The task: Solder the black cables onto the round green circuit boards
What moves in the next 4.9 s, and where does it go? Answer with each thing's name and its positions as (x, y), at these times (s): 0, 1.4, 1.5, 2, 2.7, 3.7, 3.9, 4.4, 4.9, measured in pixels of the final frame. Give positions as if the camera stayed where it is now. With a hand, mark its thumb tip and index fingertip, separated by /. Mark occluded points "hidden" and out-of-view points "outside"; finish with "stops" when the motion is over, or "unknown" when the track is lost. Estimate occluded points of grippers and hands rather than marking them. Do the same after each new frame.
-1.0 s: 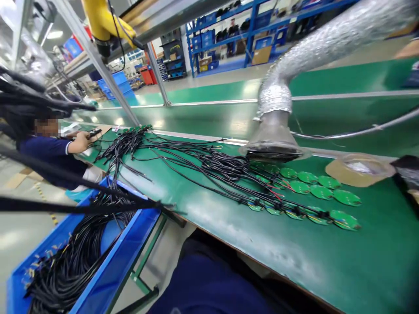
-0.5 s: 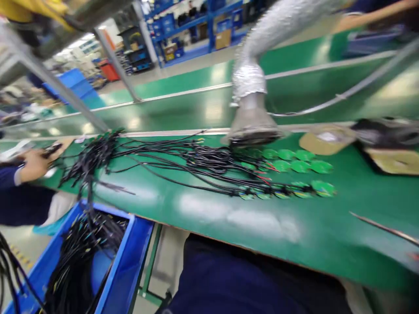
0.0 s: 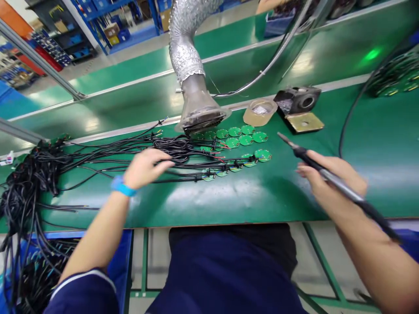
soldering iron: (335, 181) (298, 213) (296, 213) (292, 213) hidden (275, 204) stops
strip of round green circuit boards with cables: (236, 165) (240, 199) (239, 198) (236, 197) hidden (233, 200) stops
coiled black cable: (175, 154) (175, 154) (175, 154) (175, 154) (171, 155) (163, 170) stops
right hand: (298, 165)/(303, 152) (269, 210)/(271, 195) (269, 211)/(270, 197) (267, 208)/(269, 198) unknown

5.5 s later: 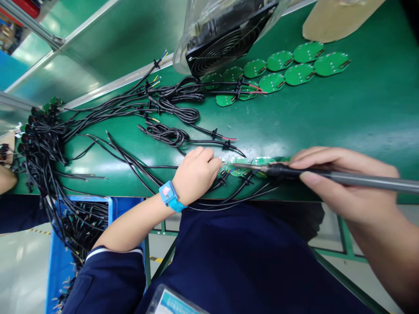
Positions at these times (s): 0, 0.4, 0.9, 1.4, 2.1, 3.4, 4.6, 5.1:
soldering iron: (340, 178) (357, 177) (338, 185) (379, 160) hidden (371, 168) (372, 169) (399, 162)
coiled black cable: (164, 136) (164, 135) (164, 136) (165, 135) (167, 145) stops
left hand: (223, 165)/(213, 169) (223, 164)/(215, 168) (224, 165)/(216, 166) (222, 167)/(215, 167) (245, 156)/(240, 157) (241, 162)/(236, 170) (246, 165)/(237, 168) (246, 165)/(238, 170)
right hand: (296, 172)/(293, 168) (309, 171)/(308, 166) (283, 179)/(278, 172) (337, 157)/(335, 141) unknown

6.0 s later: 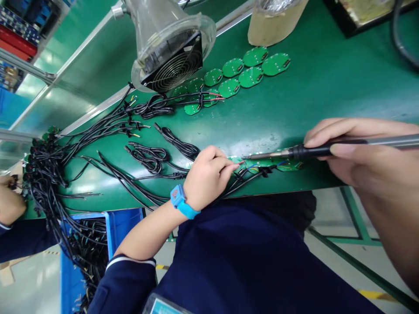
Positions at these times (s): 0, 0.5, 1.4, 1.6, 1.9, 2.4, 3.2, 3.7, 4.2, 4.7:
soldering iron: (354, 146) (350, 145) (349, 145) (349, 146) (351, 148) (358, 148) (361, 149) (352, 152) (353, 154) (358, 149)
right hand: (329, 146)/(313, 142) (310, 147)/(300, 149) (321, 147)/(309, 147) (315, 149)/(306, 149) (313, 152)/(301, 152) (331, 151)/(317, 147) (334, 149)/(320, 148) (315, 152)/(303, 151) (312, 152)/(302, 154) (322, 146)/(313, 147)

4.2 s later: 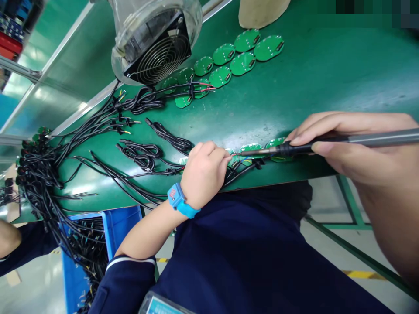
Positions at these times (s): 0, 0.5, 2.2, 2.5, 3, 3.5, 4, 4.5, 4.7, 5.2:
soldering iron: (347, 142) (352, 137) hidden (361, 122) (365, 114) (361, 111) (350, 112) (376, 107) (389, 96) outside
coiled black cable: (173, 140) (173, 138) (174, 140) (174, 140) (174, 140) (175, 141) (176, 142) (173, 143) (170, 148) (170, 148)
coiled black cable: (146, 105) (146, 105) (146, 105) (146, 105) (146, 105) (146, 105) (146, 105) (146, 105) (142, 105) (152, 122)
left hand: (230, 157)/(227, 160) (231, 158)/(228, 160) (227, 160)/(228, 161) (227, 161)/(228, 161) (227, 160)/(227, 160) (230, 163)/(227, 162) (230, 167)/(227, 167) (228, 157)/(220, 155) (207, 103)/(205, 103) (190, 116)/(193, 113)
right hand: (305, 142)/(295, 145) (315, 135)/(306, 136) unknown

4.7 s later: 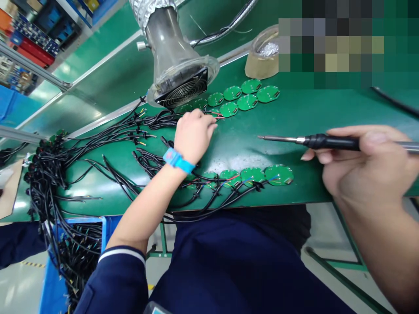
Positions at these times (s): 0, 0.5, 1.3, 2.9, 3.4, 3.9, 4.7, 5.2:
soldering iron: (360, 143) (396, 164) (392, 176) (379, 182) (413, 177) outside outside outside
coiled black cable: (162, 122) (171, 137) (186, 152) (184, 152) (185, 152) (182, 148) stops
coiled black cable: (164, 116) (164, 116) (164, 116) (164, 116) (164, 116) (181, 130) (214, 142) (213, 142)
left hand: (219, 128)/(217, 127) (207, 137)/(209, 135) (260, 172)/(253, 180) (254, 171)/(251, 181) (254, 172)/(248, 180) (247, 114)/(247, 111) (280, 167)/(275, 173) (278, 165)/(273, 173)
right hand: (352, 138)/(333, 138) (357, 159)/(342, 147) (335, 167)/(333, 170) (325, 172)/(326, 174) (366, 162)/(354, 163) (387, 151)/(383, 154) (386, 170)/(382, 175) (376, 172)/(376, 176)

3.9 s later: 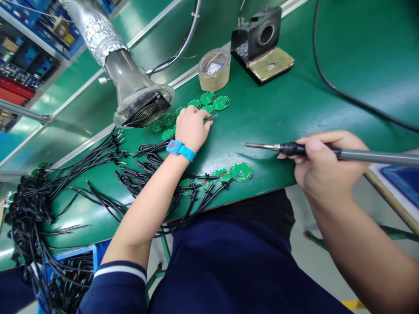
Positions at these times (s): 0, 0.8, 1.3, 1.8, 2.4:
soldering iron: (334, 154) (357, 164) (349, 166) (359, 163) (352, 164)
coiled black cable: (153, 147) (177, 156) stops
left hand: (209, 123)/(208, 122) (241, 166)/(239, 172) (239, 165)/(237, 172) (240, 165)/(237, 173) (245, 168)/(239, 174)
right hand: (303, 142)/(302, 145) (309, 157)/(308, 161) (303, 160)/(303, 163) (316, 154)/(316, 160) (310, 156)/(310, 162)

